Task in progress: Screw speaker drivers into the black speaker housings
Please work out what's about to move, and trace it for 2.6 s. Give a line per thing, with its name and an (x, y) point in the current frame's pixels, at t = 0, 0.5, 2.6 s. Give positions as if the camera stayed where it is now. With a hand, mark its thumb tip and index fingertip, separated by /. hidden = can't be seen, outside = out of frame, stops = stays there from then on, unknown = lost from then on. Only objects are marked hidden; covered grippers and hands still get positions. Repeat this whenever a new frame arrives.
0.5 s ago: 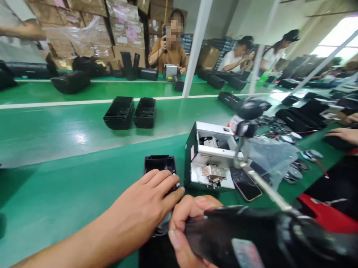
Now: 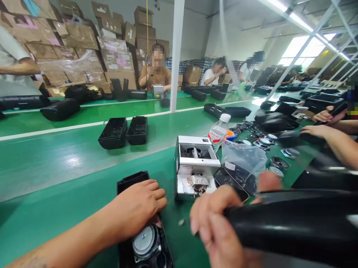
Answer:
black electric screwdriver: (291, 222) (234, 148) hidden
black speaker housing with two silver drivers: (141, 223) (133, 246) (148, 240)
left hand: (162, 214)/(156, 216) (117, 226)/(132, 196) (130, 231)/(128, 198)
right hand: (210, 205)/(233, 174) (194, 174)/(202, 170) unknown

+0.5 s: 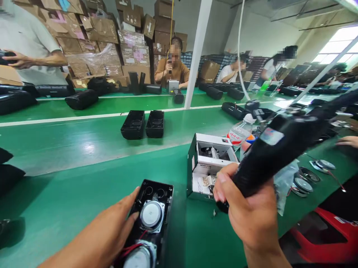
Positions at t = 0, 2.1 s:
black speaker housing with two silver drivers: (147, 232) (161, 230)
left hand: (132, 211)/(147, 186) (145, 219)/(144, 187)

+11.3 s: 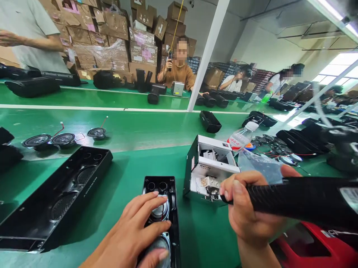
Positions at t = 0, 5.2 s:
black speaker housing with two silver drivers: (159, 229) (168, 128)

